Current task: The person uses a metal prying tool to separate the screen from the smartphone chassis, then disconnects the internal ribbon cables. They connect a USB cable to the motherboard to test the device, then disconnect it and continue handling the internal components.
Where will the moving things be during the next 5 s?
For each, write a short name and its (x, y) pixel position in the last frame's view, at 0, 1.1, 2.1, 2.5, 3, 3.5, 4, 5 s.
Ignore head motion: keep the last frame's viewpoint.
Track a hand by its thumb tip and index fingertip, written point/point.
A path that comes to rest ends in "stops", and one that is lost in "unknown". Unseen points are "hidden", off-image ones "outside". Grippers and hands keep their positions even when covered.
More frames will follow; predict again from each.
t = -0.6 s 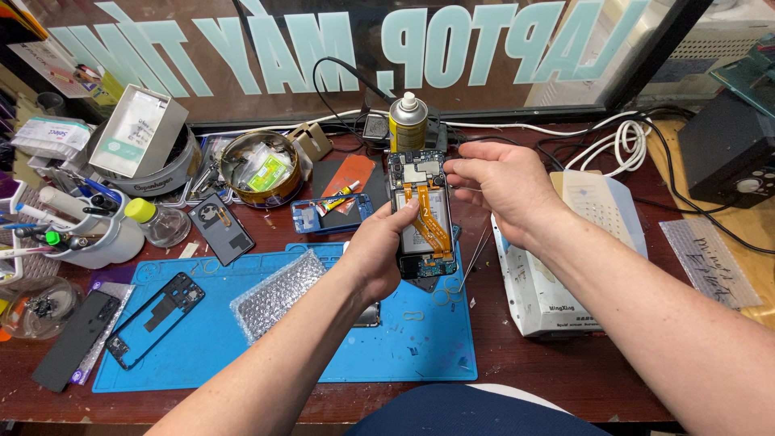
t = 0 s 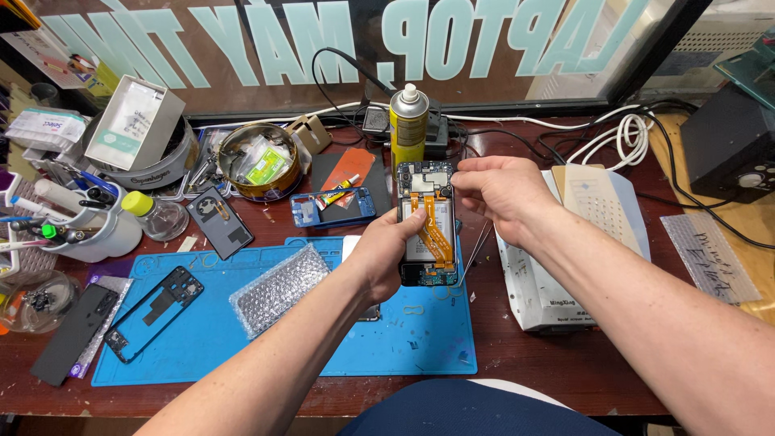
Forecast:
opened smartphone with orange ribbon cables: (426, 224) (425, 228) (421, 218) (396, 175) (395, 173) (402, 194) (406, 173) (402, 175)
left hand: (422, 209)/(436, 211) (421, 215)/(435, 216) (414, 200)/(431, 203) (381, 163)/(404, 162) (385, 163)/(404, 158) (396, 187)/(412, 179) (399, 167)/(416, 158) (389, 169)/(406, 160)
right hand: (456, 178)/(459, 168) (458, 183)/(462, 175) (455, 181)/(453, 173) (446, 204)/(434, 202) (442, 208)/(439, 190) (434, 228)/(433, 222) (439, 210)/(442, 204) (446, 218)/(445, 197)

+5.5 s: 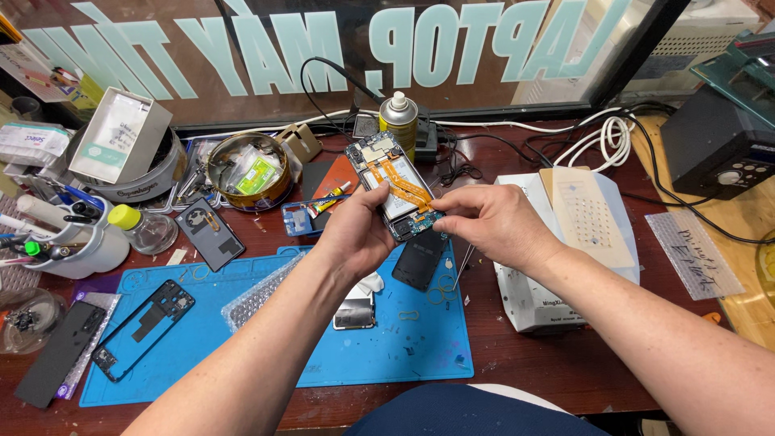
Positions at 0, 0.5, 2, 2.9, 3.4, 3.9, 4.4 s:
opened smartphone with orange ribbon cables: (394, 185) (393, 191) (498, 217) (556, 212) (566, 214) stops
brass precision screwdriver: hidden hidden hidden (617, 239) (593, 241) (687, 169) (637, 156)
left hand: (381, 179)/(399, 171) (382, 185)/(397, 175) (491, 207)/(514, 205) (548, 209)/(543, 200) (562, 217)/(541, 208) (567, 218)/(565, 195) (565, 234)/(565, 202)
right hand: (440, 224)/(436, 209) (441, 223)/(434, 213) (525, 210)/(536, 189) (646, 213)/(642, 212) (592, 238)/(600, 241) (678, 171)/(691, 162) (619, 162)/(661, 118)

